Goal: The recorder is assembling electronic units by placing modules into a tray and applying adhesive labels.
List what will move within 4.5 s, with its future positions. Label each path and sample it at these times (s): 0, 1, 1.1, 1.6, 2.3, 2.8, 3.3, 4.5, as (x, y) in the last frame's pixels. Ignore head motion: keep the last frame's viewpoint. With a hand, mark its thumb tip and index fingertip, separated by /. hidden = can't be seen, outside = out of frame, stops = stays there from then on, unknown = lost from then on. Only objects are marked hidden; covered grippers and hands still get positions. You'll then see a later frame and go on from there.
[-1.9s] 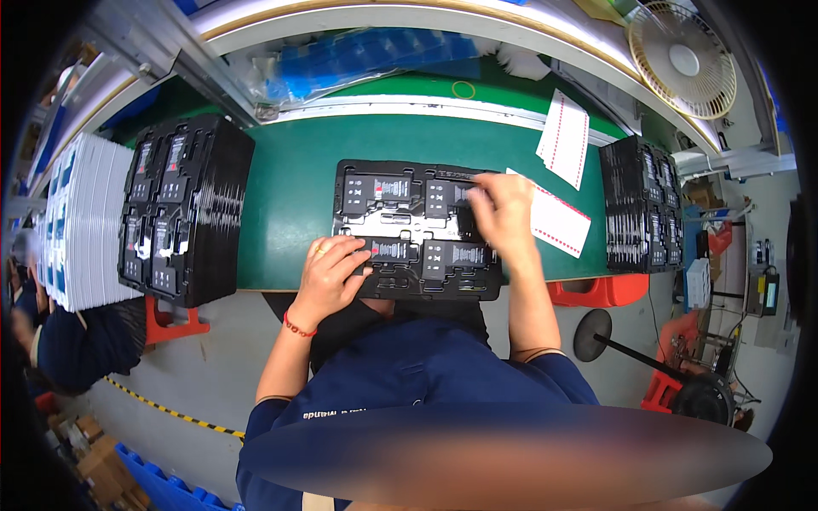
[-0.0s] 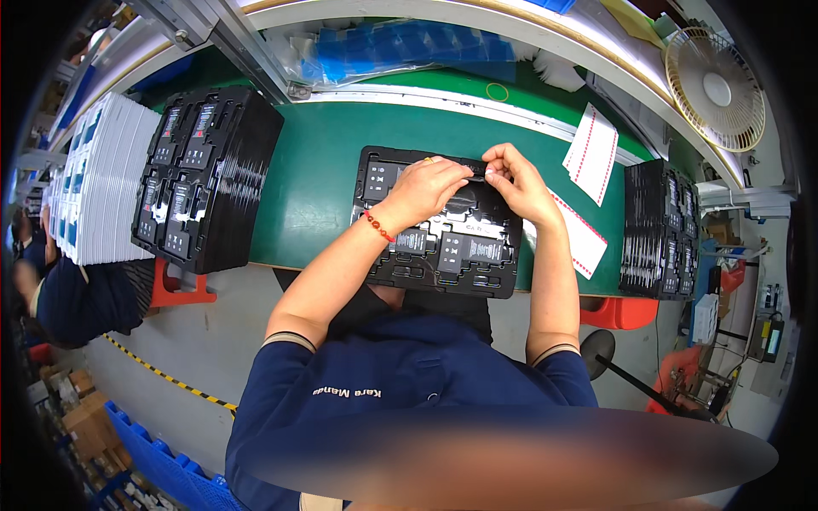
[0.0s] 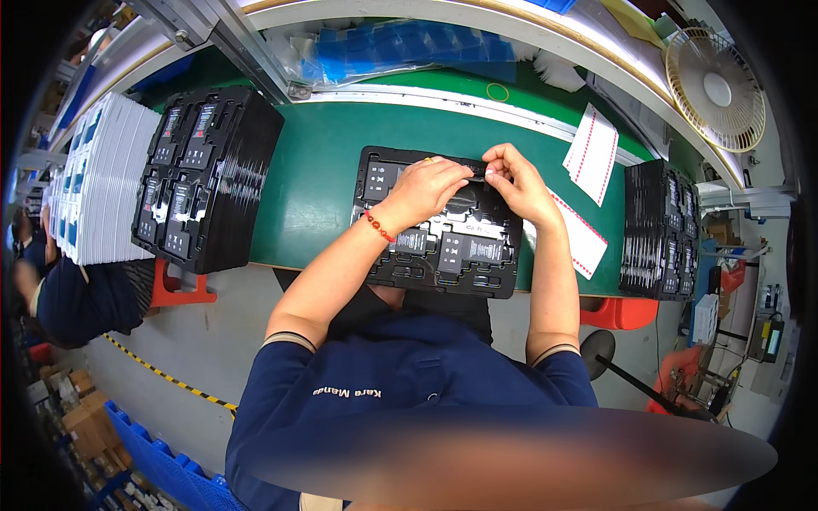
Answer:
black phone battery: (465, 176) (473, 180) (483, 188) (474, 178) stops
black phone battery: (470, 252) (470, 252) (470, 252) (470, 252) (476, 239) (470, 232) (470, 232) (477, 242)
small red-tipped label: hidden hidden hidden (547, 201) (508, 229) (480, 230) (480, 230) hidden
left hand: (463, 184)/(468, 174) (459, 189)/(465, 179) (456, 210)/(462, 190) (442, 264)/(460, 243) (444, 258)/(462, 238) (463, 238)/(468, 231) (468, 236)/(468, 232) (461, 293)/(473, 246)
right hand: (487, 176)/(485, 161) (487, 186)/(493, 179) (515, 192)/(525, 182) (546, 204)/(552, 199) (515, 221)/(516, 219) (480, 224)/(480, 205) (479, 227)/(481, 205) (504, 246)/(518, 226)

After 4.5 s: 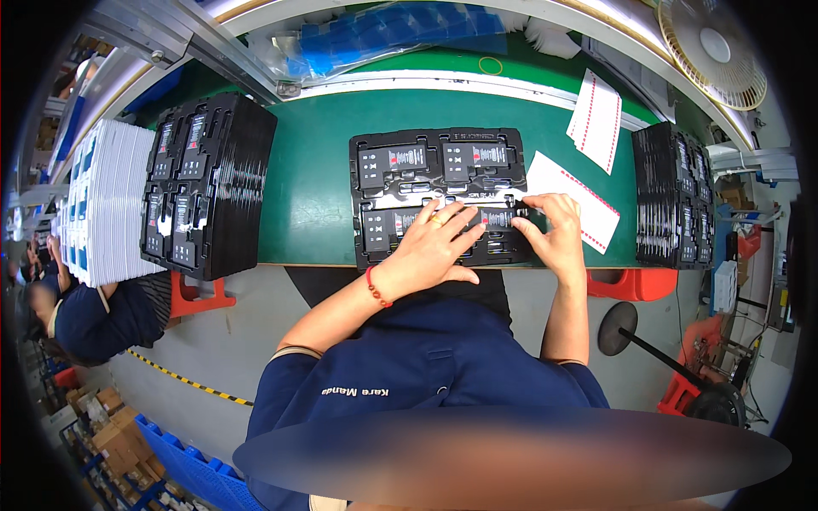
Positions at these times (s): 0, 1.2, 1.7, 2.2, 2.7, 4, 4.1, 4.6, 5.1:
black plastic battery tray: (438, 197) (433, 189) (436, 188) (433, 182) (248, 186) (181, 177) (180, 178) (189, 164) (178, 183)
white sheet of red-tipped labels: (575, 201) (575, 201) (575, 201) (575, 201) (575, 201) (575, 201) (575, 201) (575, 201) (537, 170)
black phone battery: (486, 221) (183, 228) stops
left hand: (474, 275)/(481, 225) (390, 228)/(342, 203) (392, 229)/(344, 202) (377, 217)/(351, 185) (207, 268)/(185, 248) (196, 240)/(175, 248) (197, 242)/(175, 247) (198, 231)/(176, 228) (287, 207)/(239, 207)
right hand: (514, 223)/(527, 202) (505, 215)/(517, 203) (511, 204)/(527, 190) (525, 198)/(530, 192) (525, 189)/(526, 189) (517, 196)/(519, 196) (517, 197)/(519, 196) (523, 204)/(526, 202) (479, 199)/(520, 162)

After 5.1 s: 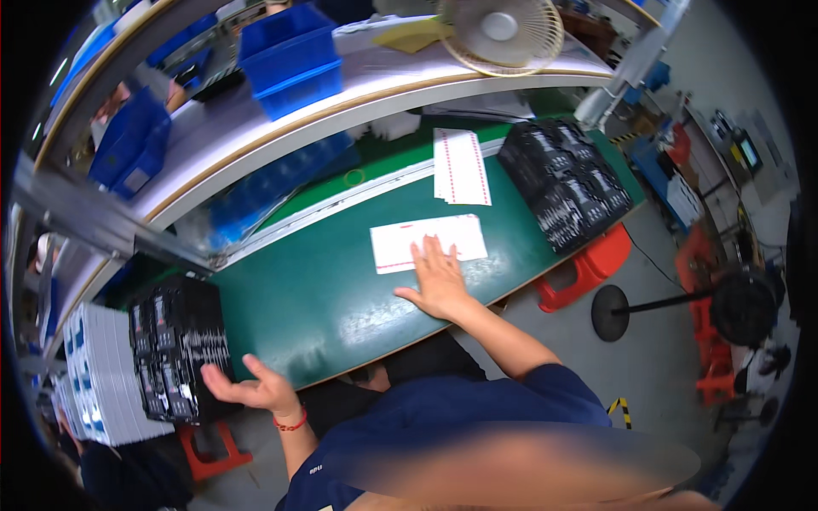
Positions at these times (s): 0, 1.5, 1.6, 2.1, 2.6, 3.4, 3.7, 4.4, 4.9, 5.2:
black plastic battery tray: (574, 179) hidden hidden (480, 275) (356, 330) (351, 325) stops
stack of black trays: (562, 185) (486, 181) (489, 182) (478, 283) (360, 337) (353, 330) stops
white sheet of red-tipped labels: (428, 241) (392, 213) (392, 213) (392, 213) (392, 213) (458, 223) (459, 223) (453, 231) stops
small red-tipped label: hidden hidden hidden hidden hidden hidden hidden hidden (453, 209) (413, 205)
left hand: (244, 355)/(209, 364) (479, 249)/(456, 220) (472, 249)/(455, 228) (405, 263)/(396, 250) (280, 294)/(277, 280) (268, 300)/(263, 289) (270, 298)/(261, 285) (288, 339)/(282, 308) (286, 336)/(286, 304) (287, 319)/(280, 305)
right hand: (396, 290)/(416, 242) (542, 200)/(549, 206) (537, 192)/(534, 195) (573, 256)/(552, 249) (465, 307)/(453, 281) (466, 234)/(466, 218) (451, 218)/(447, 205) (451, 214)/(447, 206) (457, 212)/(457, 211) (411, 203)/(412, 201)

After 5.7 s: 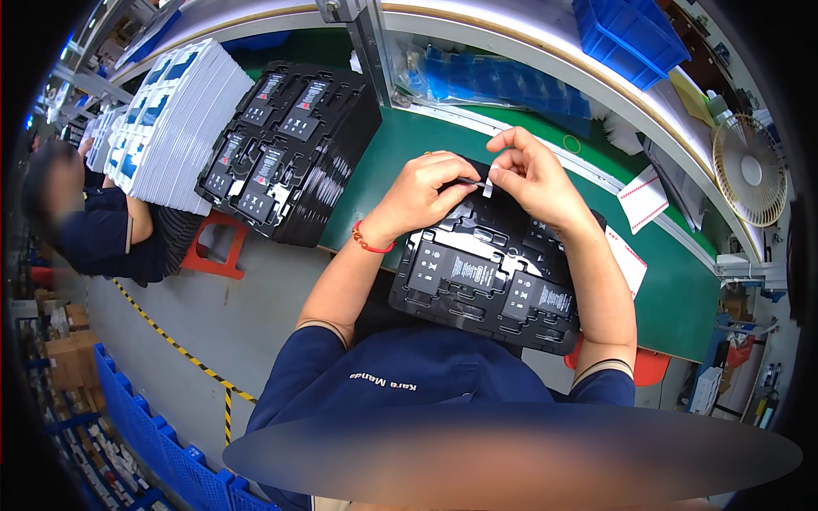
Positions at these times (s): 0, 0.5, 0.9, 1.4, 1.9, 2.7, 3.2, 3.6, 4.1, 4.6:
black phone battery: (465, 176) (465, 177) (464, 177) (466, 182) (474, 194) stops
small red-tipped label: (489, 181) (490, 176) (486, 176) (481, 187) (476, 198) stops
small red-tipped label: hidden hidden hidden hidden hidden hidden (611, 239) (619, 251) (483, 246) (474, 250)
left hand: (473, 187)/(474, 180) (472, 186)/(475, 177) (473, 186)/(474, 177) (463, 185)/(467, 178) (458, 222)/(457, 202) (451, 206)/(451, 192) (435, 239)/(443, 218) (417, 291)/(445, 269) (452, 263)/(455, 252) (454, 259)/(456, 253)
right hand: (492, 173)/(490, 150) (488, 177)/(486, 152) (491, 176)/(496, 156) (485, 192)/(492, 184) (606, 239)/(611, 230) (605, 247)/(608, 237) (611, 244)/(611, 244) (623, 246)/(626, 248) (484, 242)/(482, 221) (473, 247)/(468, 228)

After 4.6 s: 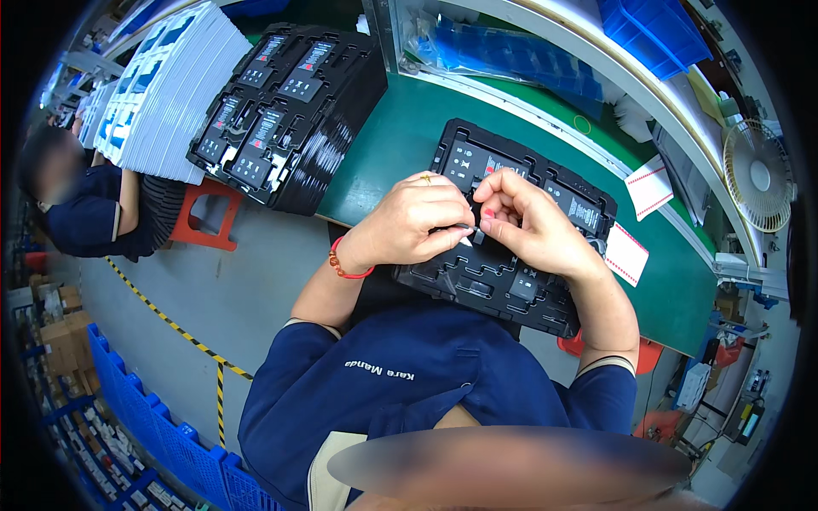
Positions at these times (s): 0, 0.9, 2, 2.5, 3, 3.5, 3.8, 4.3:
black phone battery: (458, 231) (459, 229) (486, 246) stops
small red-tipped label: (483, 224) (477, 226) hidden (463, 245) stops
small red-tipped label: hidden hidden (609, 226) (634, 235) (587, 202) (585, 196) (588, 192) hidden
left hand: (462, 232)/(465, 226) (459, 231)/(463, 226) (511, 243)/(523, 222) (531, 223)/(553, 207) (559, 198)/(566, 192) (558, 197)/(565, 192) (558, 199)/(566, 192) (544, 215)/(557, 204)
right hand: (483, 221)/(478, 200) (488, 235)/(495, 230) (611, 232)/(611, 226) (633, 227)/(637, 229) (588, 190)/(588, 164) (581, 195)/(580, 167) (590, 200)/(597, 186) (581, 216)/(590, 201)

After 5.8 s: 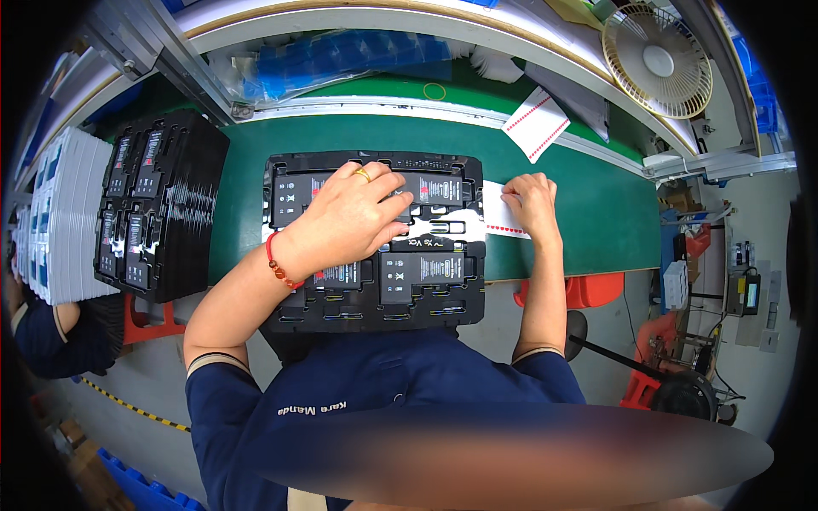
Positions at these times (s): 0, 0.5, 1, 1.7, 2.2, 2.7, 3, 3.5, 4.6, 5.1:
black plastic battery tray: (376, 238) (376, 238) (376, 238) (376, 238) (376, 238) (376, 238) (376, 238) (368, 231) (148, 210) (144, 194)
black phone battery: (423, 272) (429, 267) (418, 262) (415, 266) (410, 270) (398, 283) (392, 315) (114, 285) stops
small red-tipped label: (504, 192) (517, 213) (447, 262) (442, 254) (439, 245) (437, 253) (436, 256) (434, 261) hidden hidden
left hand: (397, 228)/(406, 200) (388, 313)/(412, 289) (408, 276)/(412, 265) (416, 271)/(425, 259) (417, 273)/(424, 260) (413, 294)/(420, 270) (394, 305)/(385, 256) (286, 238)/(269, 209) (126, 291)/(110, 292) (132, 261)/(116, 264)
right hand: (506, 198)/(509, 191) (521, 207)/(523, 209) (451, 249)/(447, 236) (439, 252)/(428, 229) (451, 262)/(453, 248) (448, 280)/(446, 253) (489, 245)/(497, 212) (479, 226)/(487, 199) (474, 217)/(478, 191) (473, 220)/(478, 193)

